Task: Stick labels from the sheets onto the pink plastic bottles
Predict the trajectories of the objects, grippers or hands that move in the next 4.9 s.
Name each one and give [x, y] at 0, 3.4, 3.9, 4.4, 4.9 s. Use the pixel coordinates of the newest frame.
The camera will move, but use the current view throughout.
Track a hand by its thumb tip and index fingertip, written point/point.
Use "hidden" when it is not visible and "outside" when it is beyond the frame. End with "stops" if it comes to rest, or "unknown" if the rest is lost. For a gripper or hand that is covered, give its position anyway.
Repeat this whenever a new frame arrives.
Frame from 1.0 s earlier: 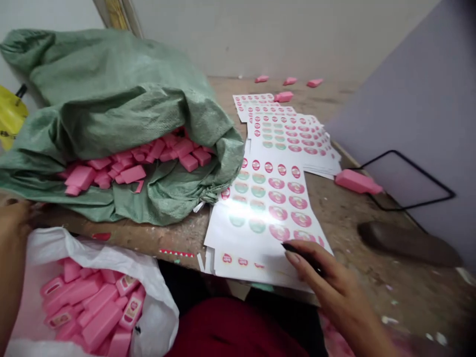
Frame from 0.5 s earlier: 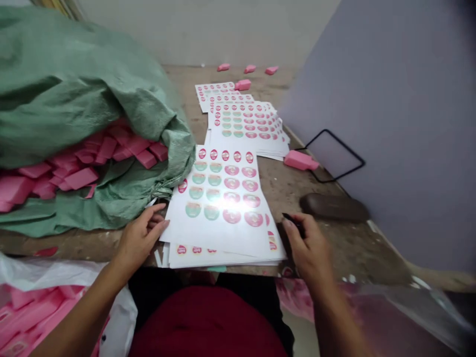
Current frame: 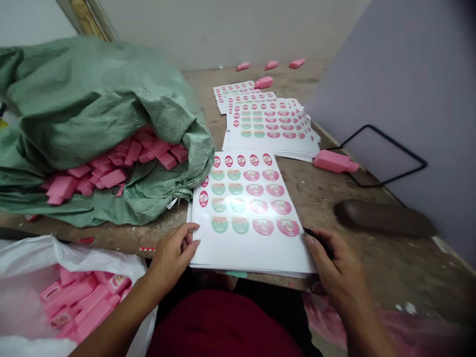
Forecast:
black pen-shaped tool: [318, 241] hidden [311, 237] [275, 240] [239, 244]
stack of label sheets: [247, 210] [235, 210] stops
pink plastic bottle: hidden [127, 202] [127, 202] [130, 202] [197, 222]

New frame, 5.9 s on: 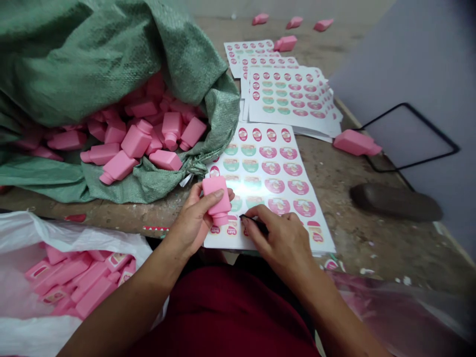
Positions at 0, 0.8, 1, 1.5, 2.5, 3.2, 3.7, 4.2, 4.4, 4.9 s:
black pen-shaped tool: [256, 223] hidden hidden hidden hidden hidden [261, 213] [251, 220] [252, 218] [241, 205]
pink plastic bottle: [216, 198] [230, 218] [233, 222] [234, 222] [237, 224] [178, 243] hidden hidden hidden hidden
pink plastic bottle: [118, 167] [118, 167] [118, 167] [118, 167] [118, 167] [118, 167] [118, 167] [118, 161] [124, 164] [190, 190]
pink and cream label: [245, 227] [241, 229] [240, 225] [238, 221] [241, 222] [181, 247] hidden hidden hidden hidden
left hand: [225, 190]/[214, 184] [222, 185]/[233, 191] [218, 186]/[236, 195] [227, 190]/[235, 196] [250, 212]/[237, 199] [180, 278]/[181, 223] [186, 202]/[198, 193] [139, 160]/[138, 153] [125, 171]/[119, 156] [190, 177]/[194, 169]
right hand: [246, 218]/[246, 219] [251, 213]/[262, 224] [249, 212]/[261, 222] [250, 208]/[260, 218] [253, 207]/[262, 217] unknown

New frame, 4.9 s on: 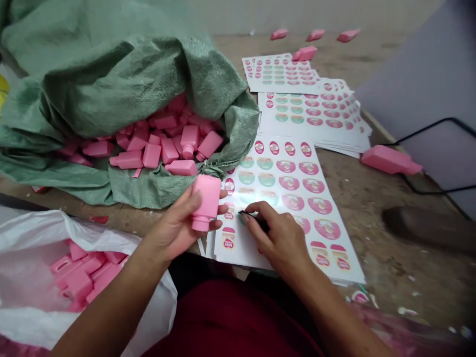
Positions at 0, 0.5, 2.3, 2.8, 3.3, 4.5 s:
black pen-shaped tool: [257, 220] [250, 210] [250, 248] [344, 255] [367, 271] [285, 245]
pink plastic bottle: [205, 201] [219, 183] [224, 183] hidden hidden [249, 246]
pink and cream label: [229, 212] [229, 212] [226, 243] [327, 260] hidden [258, 249]
left hand: [208, 192]/[211, 182] [229, 180]/[226, 170] [226, 182]/[225, 171] [401, 281]/[379, 252] unknown
right hand: [244, 215]/[244, 216] [242, 204]/[244, 207] [231, 244]/[221, 230] [308, 252]/[336, 251] [355, 318]/[339, 234] [264, 239]/[283, 209]

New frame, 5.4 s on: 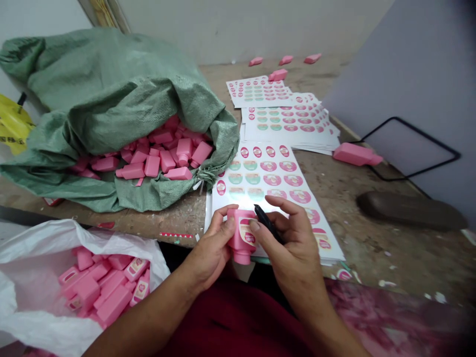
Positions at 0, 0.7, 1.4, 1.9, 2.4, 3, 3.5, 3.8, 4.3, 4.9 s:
black pen-shaped tool: [268, 224] [280, 220] [275, 230] [284, 243] [306, 230] [272, 227] [270, 229] [269, 228] [261, 229] [275, 213]
pink plastic bottle: [242, 234] [240, 236] [246, 241] [243, 235] [238, 229] [241, 235] [241, 235] [240, 235] [238, 234] [233, 240]
pink and cream label: [248, 232] [243, 234] [251, 240] [250, 239] [267, 233] [246, 233] [246, 233] [246, 233] [244, 233] [233, 236]
left hand: [237, 215]/[238, 209] [250, 232]/[238, 210] [250, 236]/[241, 212] [246, 222]/[236, 206] [240, 218]/[232, 201] [230, 211]/[236, 206] [230, 212]/[236, 208] [232, 212]/[236, 207] [253, 236]/[236, 207] [248, 230]/[233, 214]
right hand: [253, 221]/[264, 201] [265, 217]/[268, 199] [251, 231]/[260, 238] [258, 236]/[262, 244] [280, 230]/[285, 237] [251, 225]/[260, 205] [249, 226]/[258, 205] [249, 226]/[256, 205] [249, 223]/[244, 205] [251, 212]/[257, 205]

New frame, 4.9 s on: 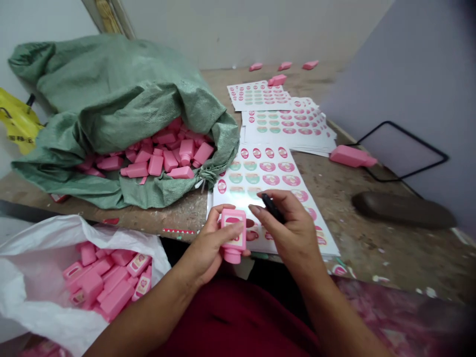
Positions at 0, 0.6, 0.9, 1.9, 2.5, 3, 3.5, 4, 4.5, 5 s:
black pen-shaped tool: [272, 208] [239, 222] [242, 233] hidden [247, 218] [244, 227] stops
pink plastic bottle: [233, 234] [196, 246] [203, 243] hidden hidden hidden hidden hidden hidden hidden
pink plastic bottle: [155, 164] [155, 164] [155, 164] [155, 163] [217, 210] [216, 202] stops
pink and cream label: [234, 230] [197, 243] [204, 240] hidden hidden hidden hidden hidden hidden hidden
left hand: [247, 224]/[234, 210] [207, 238]/[196, 219] [216, 231]/[204, 219] [157, 166]/[151, 162] [222, 212]/[214, 192] [214, 188]/[220, 188] [215, 190]/[222, 187] [211, 189]/[219, 185] stops
right hand: [250, 208]/[256, 201] [233, 228]/[231, 223] [236, 236]/[233, 234] unknown

